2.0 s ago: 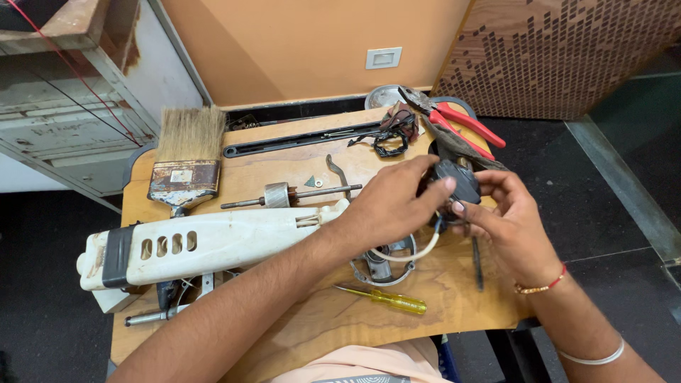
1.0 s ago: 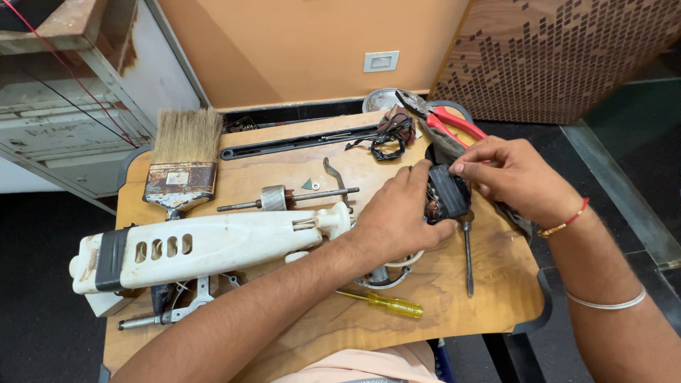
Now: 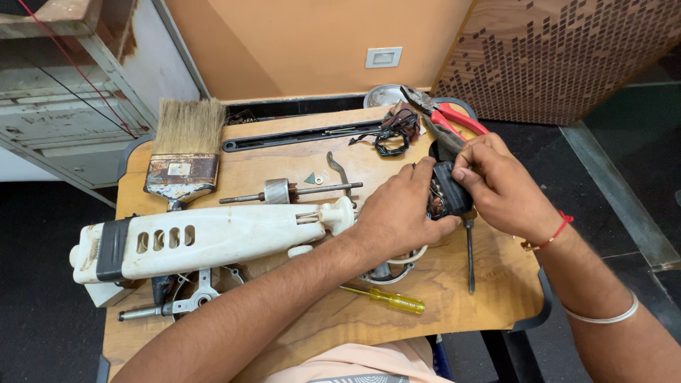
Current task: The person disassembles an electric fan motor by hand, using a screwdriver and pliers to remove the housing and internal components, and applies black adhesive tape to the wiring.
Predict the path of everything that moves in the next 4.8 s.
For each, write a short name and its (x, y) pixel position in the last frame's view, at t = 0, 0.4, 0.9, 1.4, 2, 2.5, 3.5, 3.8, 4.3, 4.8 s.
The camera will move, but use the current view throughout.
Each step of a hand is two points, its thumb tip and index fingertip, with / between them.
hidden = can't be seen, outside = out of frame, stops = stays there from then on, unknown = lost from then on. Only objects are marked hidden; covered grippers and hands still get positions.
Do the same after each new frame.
black fan motor stator with copper windings: (448, 190) (448, 192) (448, 190) (449, 190) (452, 191) (462, 192) (444, 185) stops
right hand: (457, 173)/(460, 168) (459, 179)/(462, 174) (472, 167)/(472, 153) (444, 151)/(447, 167) (461, 206)/(457, 153) (451, 228)/(450, 147) (456, 214)/(459, 195) (456, 211)/(459, 201) (448, 208)/(457, 195) (453, 210)/(462, 190)

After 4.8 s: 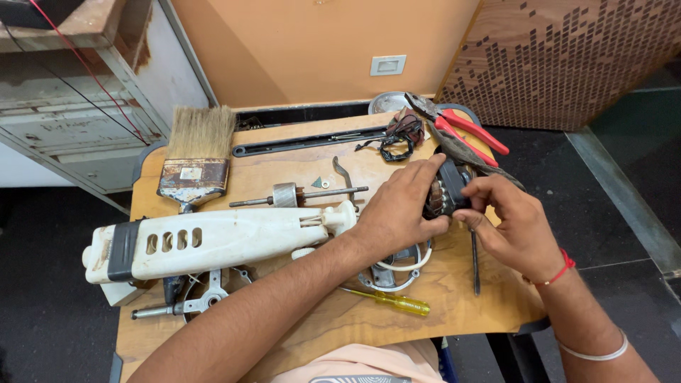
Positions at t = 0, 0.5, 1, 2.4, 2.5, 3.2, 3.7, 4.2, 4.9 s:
black fan motor stator with copper windings: (447, 189) (446, 190) (446, 190) (448, 190) (450, 189) (451, 187) (439, 181) (427, 158) (391, 139)
strip of black adhesive tape: hidden hidden hidden (461, 217) (461, 216) (461, 211) (463, 190) (456, 169) (461, 173)
left hand: (443, 223)/(439, 155) (443, 224)/(440, 155) (442, 223)/(439, 155) (444, 225)/(436, 155) (444, 225)/(436, 154) (456, 218)/(429, 159) (463, 184)/(448, 168) (435, 171)/(430, 162) (350, 124)/(403, 130)
right hand: (457, 215)/(467, 195) (468, 210)/(463, 201) (474, 214)/(469, 207) (478, 230)/(468, 218) (479, 227)/(480, 212) (463, 214)/(456, 230) (468, 183)/(458, 198) (473, 165)/(461, 182) (511, 188)/(498, 203)

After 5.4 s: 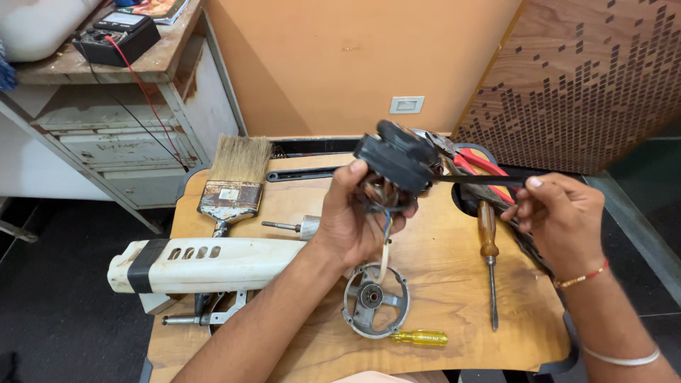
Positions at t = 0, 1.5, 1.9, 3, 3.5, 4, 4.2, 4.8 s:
black fan motor stator with copper windings: (395, 166) (445, 228) (453, 227) (440, 237) stops
strip of black adhesive tape: (481, 180) (549, 124) (552, 126) (489, 166) (458, 168) (450, 157) (450, 161) (447, 170)
left hand: (357, 159)/(404, 165) (458, 259)/(423, 214) (468, 259)/(429, 191) (469, 203)/(481, 203) (461, 181)/(476, 170) (448, 180)/(449, 165) (441, 193)/(449, 177) (409, 206)/(440, 191)
right hand: (535, 182)/(526, 194) (633, 57)/(603, 61) (639, 45)/(605, 46) (515, 123)/(515, 117) (486, 152)/(477, 149) (444, 163)/(445, 111) (443, 148)/(432, 121) (436, 130)/(429, 122)

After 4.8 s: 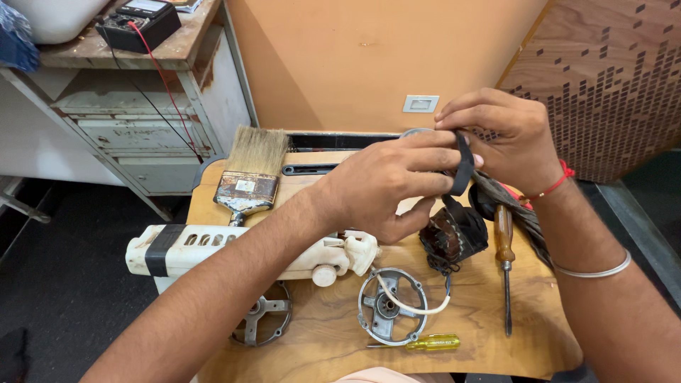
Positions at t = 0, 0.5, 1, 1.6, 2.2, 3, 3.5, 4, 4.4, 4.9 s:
strip of black adhesive tape: (463, 168) (477, 139) (467, 139) (466, 160) (466, 135) (458, 150) (476, 142) (486, 127) stops
left hand: (423, 204)/(455, 189) (436, 195)/(457, 153) (426, 199)/(482, 142) (432, 206)/(481, 163) (467, 181)/(475, 142) (455, 178)/(474, 149) (474, 148)/(496, 130) (471, 125)/(504, 107) (466, 118)/(503, 110) (468, 111)/(505, 110)
right hand: (452, 128)/(446, 119) (521, 87)/(529, 80) (503, 91)/(495, 85) (466, 104)/(473, 94) (489, 90)/(493, 85) (462, 128)/(463, 113) (480, 112)/(481, 104) (497, 138)/(484, 107) (477, 143)/(476, 116) (475, 157)/(488, 112)

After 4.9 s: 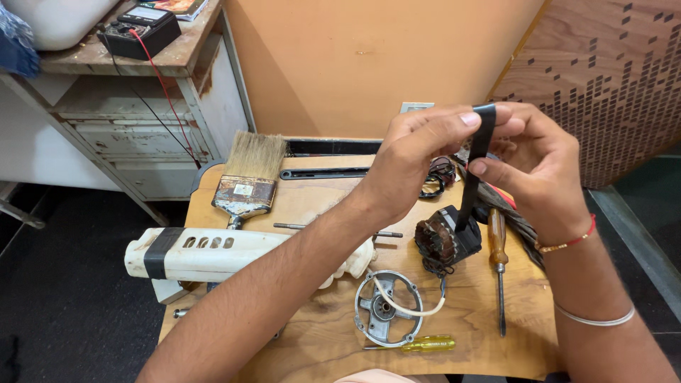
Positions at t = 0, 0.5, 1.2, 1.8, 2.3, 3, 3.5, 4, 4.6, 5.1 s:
black fan motor stator with copper windings: (447, 239) (447, 239) (451, 247) (449, 251) (454, 242) (440, 253) (444, 240) (445, 236) (454, 229) (454, 229)
strip of black adhesive tape: (481, 138) (505, 159) (419, 250) (411, 251) (405, 246) (428, 198) (427, 196) (385, 198) (386, 217) (408, 210)
left hand: (464, 120)/(500, 120) (480, 154)/(519, 168) (395, 199)/(409, 279) (418, 180)/(395, 274) (430, 174)/(403, 251) (474, 140)/(433, 176) (471, 129)/(422, 163) (455, 153)/(389, 175) (442, 190)/(353, 215) (467, 180)/(425, 175)
right hand: (472, 165)/(484, 121) (483, 191)/(511, 120) (424, 228)/(436, 213) (431, 237)/(437, 231) (426, 237)/(431, 232) (432, 217)/(433, 211) (440, 195)/(423, 189) (429, 226)/(418, 194) (422, 266)/(431, 244) (395, 293)/(399, 263)

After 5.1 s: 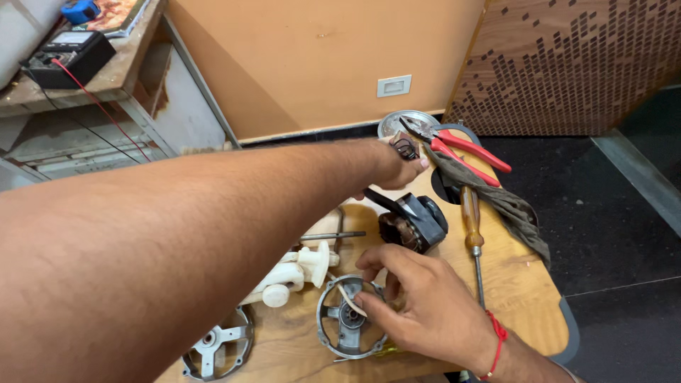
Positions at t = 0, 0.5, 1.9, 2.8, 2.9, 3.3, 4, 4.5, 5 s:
black fan motor stator with copper windings: (413, 224) (413, 224) (411, 231) (411, 237) (411, 237) (413, 236) (423, 227) (416, 220) (405, 206)
strip of black adhesive tape: (381, 200) (395, 192) (362, 230) (393, 165) (442, 171) (438, 167) (502, 262) (534, 283) (534, 260)
left hand: (434, 160)/(395, 160) (463, 117)/(402, 159) (265, 126)/(373, 244) (362, 208)/(348, 181) (358, 235)/(342, 213) (406, 230)/(399, 208) (425, 260)/(416, 197) (422, 246)/(412, 189) (417, 197)/(399, 186)
right hand: (362, 301)/(364, 266) (434, 217)/(440, 203) (399, 240)/(405, 222) (452, 172)/(435, 173) (468, 157)/(453, 164) (459, 147)/(442, 142) (567, 275)/(544, 270) (619, 302)/(596, 306) (632, 292)/(607, 291)

